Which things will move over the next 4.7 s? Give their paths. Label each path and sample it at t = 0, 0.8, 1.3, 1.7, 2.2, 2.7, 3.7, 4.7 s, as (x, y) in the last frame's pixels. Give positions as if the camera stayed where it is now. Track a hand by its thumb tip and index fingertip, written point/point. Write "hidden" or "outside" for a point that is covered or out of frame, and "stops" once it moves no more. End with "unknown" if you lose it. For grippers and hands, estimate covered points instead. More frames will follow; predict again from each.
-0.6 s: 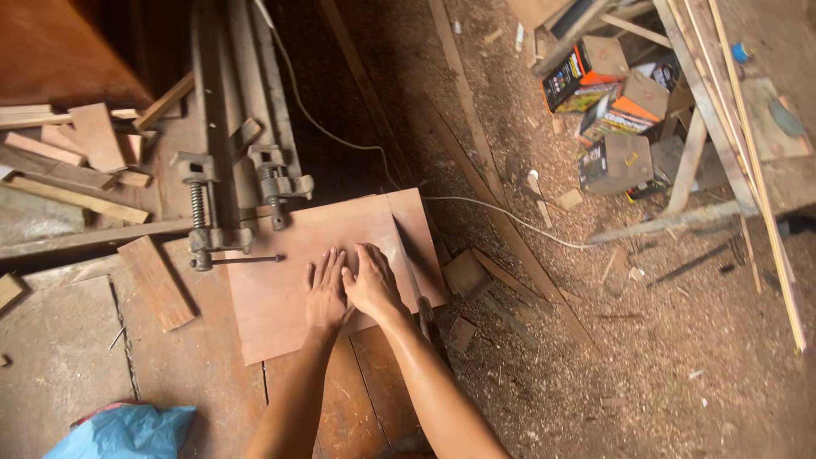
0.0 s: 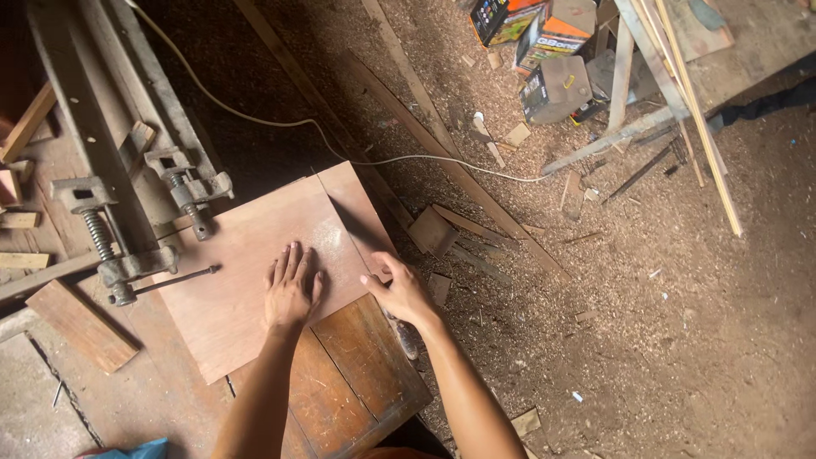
hand saw with wooden handle: (375, 283) (376, 268) (362, 240) (346, 235) (368, 255) (364, 262) (359, 264) (345, 239)
right hand: (361, 280)/(374, 256) (386, 311)/(391, 277) (369, 270)/(382, 269) (352, 259)/(363, 272) (378, 289)/(384, 300) (366, 298)/(374, 307) (368, 299)/(371, 303) (349, 271)/(355, 282)

